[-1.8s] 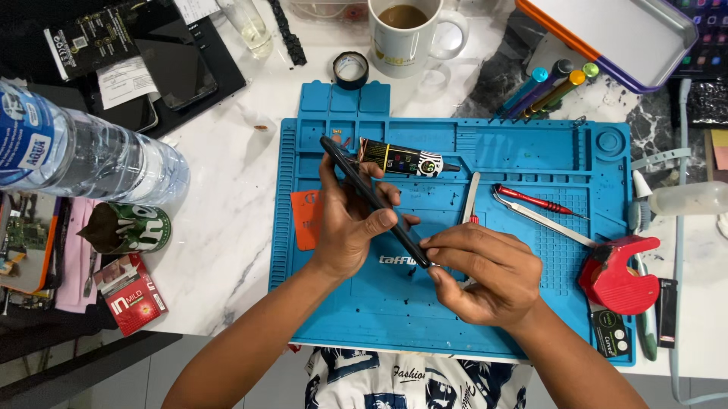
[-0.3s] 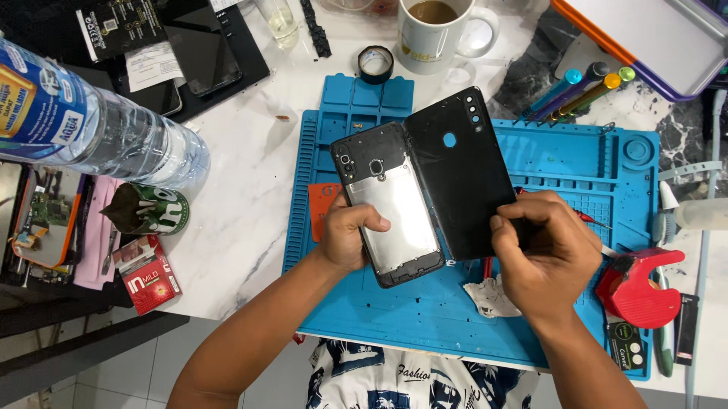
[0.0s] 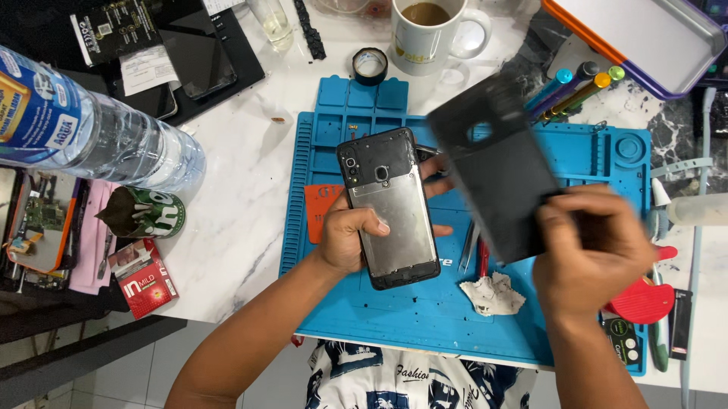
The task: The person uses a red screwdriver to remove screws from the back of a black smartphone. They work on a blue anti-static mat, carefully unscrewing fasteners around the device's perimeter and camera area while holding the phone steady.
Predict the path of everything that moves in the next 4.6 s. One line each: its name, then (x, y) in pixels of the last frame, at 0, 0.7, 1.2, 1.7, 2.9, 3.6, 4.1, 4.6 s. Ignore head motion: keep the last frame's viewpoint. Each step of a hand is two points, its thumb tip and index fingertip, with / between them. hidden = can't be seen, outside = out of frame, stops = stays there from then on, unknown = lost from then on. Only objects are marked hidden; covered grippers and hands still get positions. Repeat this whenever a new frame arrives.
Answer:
black smartphone: (388, 208) (364, 191) (365, 189) (308, 158) (359, 250) stops
black phone back cover: (498, 170) (661, 181) (573, 197) stops
red screwdriver: (483, 254) (483, 254) (483, 254) (489, 245) (477, 291) (489, 296) (451, 305) (443, 310)
left hand: (384, 230)/(417, 149) (320, 166)/(381, 122) (323, 164)/(384, 122) (236, 145)/(302, 88) (321, 217)/(377, 192) (331, 220)/(377, 197) (341, 222)/(380, 202) (345, 224)/(382, 203)
right hand: (548, 204)/(563, 202) (707, 232)/outside (602, 245)/(610, 234) (495, 260)/(505, 227) (483, 283)/(532, 286) (489, 281)/(534, 272) (452, 293)/(496, 285) (432, 303)/(471, 294)

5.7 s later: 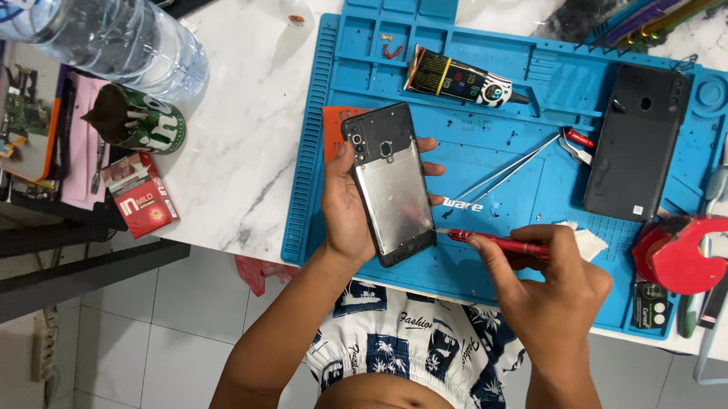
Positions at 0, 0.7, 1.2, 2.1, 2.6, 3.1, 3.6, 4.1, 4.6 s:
red screwdriver: (500, 242) (504, 235) (501, 244) (505, 240) (504, 246) (494, 239) (480, 242) stops
left hand: (346, 146)/(410, 124) (356, 148)/(413, 124) (361, 148)/(414, 124) (364, 148)/(414, 124) stops
right hand: (475, 241)/(517, 240) (483, 231)/(513, 233) (475, 246)/(491, 245) (486, 236)/(501, 234) (484, 243)/(496, 241) (462, 254)/(487, 215) (485, 254)/(476, 247) (499, 251)/(489, 258) (490, 253)/(488, 259)

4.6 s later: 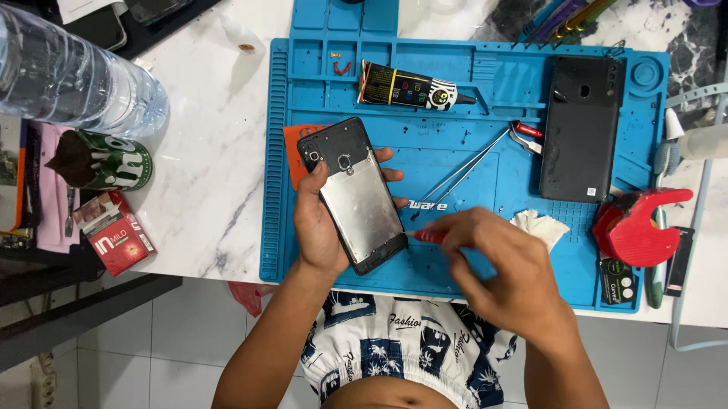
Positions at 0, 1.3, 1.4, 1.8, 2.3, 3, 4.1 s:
black smartphone: (353, 195) (344, 220) (342, 218) (339, 218) (319, 218) (326, 213) (324, 212)
red screwdriver: (440, 237) (413, 186) (409, 184) (466, 197) (494, 228) (447, 253) (429, 250)
left hand: (323, 165)/(367, 138) (320, 197)/(369, 156) (316, 192)/(368, 153) (308, 191)/(358, 157) (255, 203)/(331, 161) (273, 200)/(358, 167) (274, 205)/(356, 167)
right hand: (451, 251)/(448, 257) (402, 188)/(404, 173) (400, 185)/(401, 172) (443, 197)/(468, 179) (481, 230)/(539, 213) (431, 263)/(477, 242) (413, 250)/(451, 230)

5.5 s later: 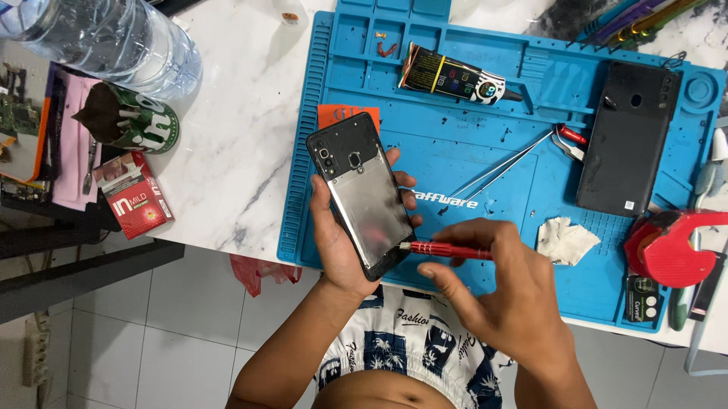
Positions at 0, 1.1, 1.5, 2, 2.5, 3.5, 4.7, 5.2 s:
red screwdriver: (454, 250) (465, 245) (457, 229) (458, 227) (466, 228) (464, 230) (454, 239) (453, 244)
left hand: (314, 178)/(395, 152) (317, 183)/(394, 154) (311, 186)/(381, 140) (314, 186)/(381, 142) (325, 191)/(383, 145) (357, 198)/(383, 159) (346, 194)/(383, 156) (347, 196)/(383, 156)
right hand: (425, 273)/(459, 235) (441, 256)/(468, 232) (440, 236)/(466, 222) (447, 222)/(467, 225) (450, 232)/(464, 216) (451, 238)/(476, 216) (435, 247)/(468, 221) (433, 250)/(465, 228)

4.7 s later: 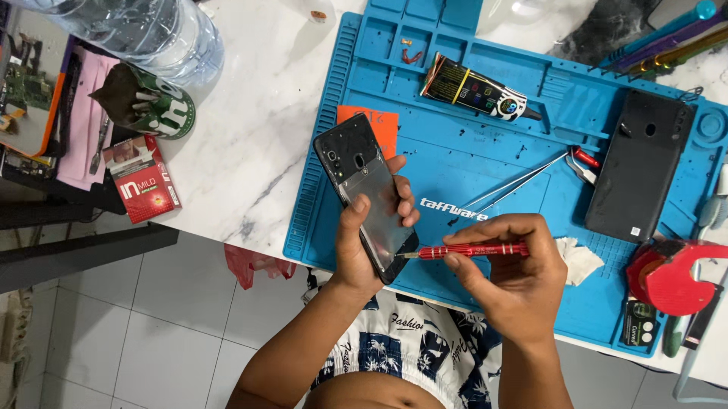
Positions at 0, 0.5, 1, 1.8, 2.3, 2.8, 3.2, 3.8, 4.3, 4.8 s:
black smartphone: (366, 198) (368, 197) (367, 196) (368, 196) (369, 195) (369, 195) (368, 194) (369, 196) (368, 199) (390, 209)
red screwdriver: (468, 250) (466, 255) (458, 262) (461, 256) (464, 256) (464, 250) (465, 251) (467, 246) (509, 213) (478, 193)
left hand: (364, 197)/(401, 162) (365, 199)/(401, 161) (367, 199)/(402, 160) (366, 196)/(401, 160) (369, 197)/(402, 159) (370, 197)/(402, 160) (370, 195)/(402, 159) (369, 194)/(402, 159) (365, 196)/(403, 162) (393, 213)/(418, 160)
right hand: (447, 257)/(483, 233) (445, 259)/(479, 240) (441, 266)/(460, 254) (459, 267)/(474, 257) (470, 261)/(483, 262) (445, 266)/(471, 232) (449, 253)/(471, 241) (447, 256)/(474, 230) (482, 208)/(524, 203) (458, 188)/(486, 176)

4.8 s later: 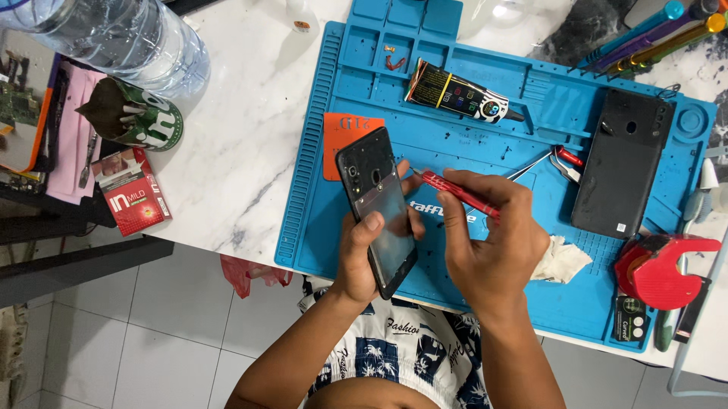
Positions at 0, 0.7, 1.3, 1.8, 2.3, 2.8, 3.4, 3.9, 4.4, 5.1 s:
black smartphone: (377, 212) (351, 207) (354, 206) (355, 206) stops
red screwdriver: (461, 194) (503, 251) (441, 281) (435, 283) (433, 283) (429, 285) (432, 286) (436, 280) (441, 272) (447, 273)
left hand: (379, 217)/(404, 164) (336, 206)/(385, 159) (342, 203)/(387, 159) (345, 203)/(387, 159) (351, 205)/(387, 159) (353, 205)/(385, 158) (356, 203)/(384, 157) stops
right hand: (442, 190)/(468, 178) (481, 246)/(527, 240) (423, 285)/(458, 271) (417, 290)/(447, 274) (417, 294)/(437, 275) (417, 294)/(427, 285) (439, 300)/(444, 298) (431, 290)/(456, 286) (428, 277)/(453, 259) (426, 288)/(458, 259)

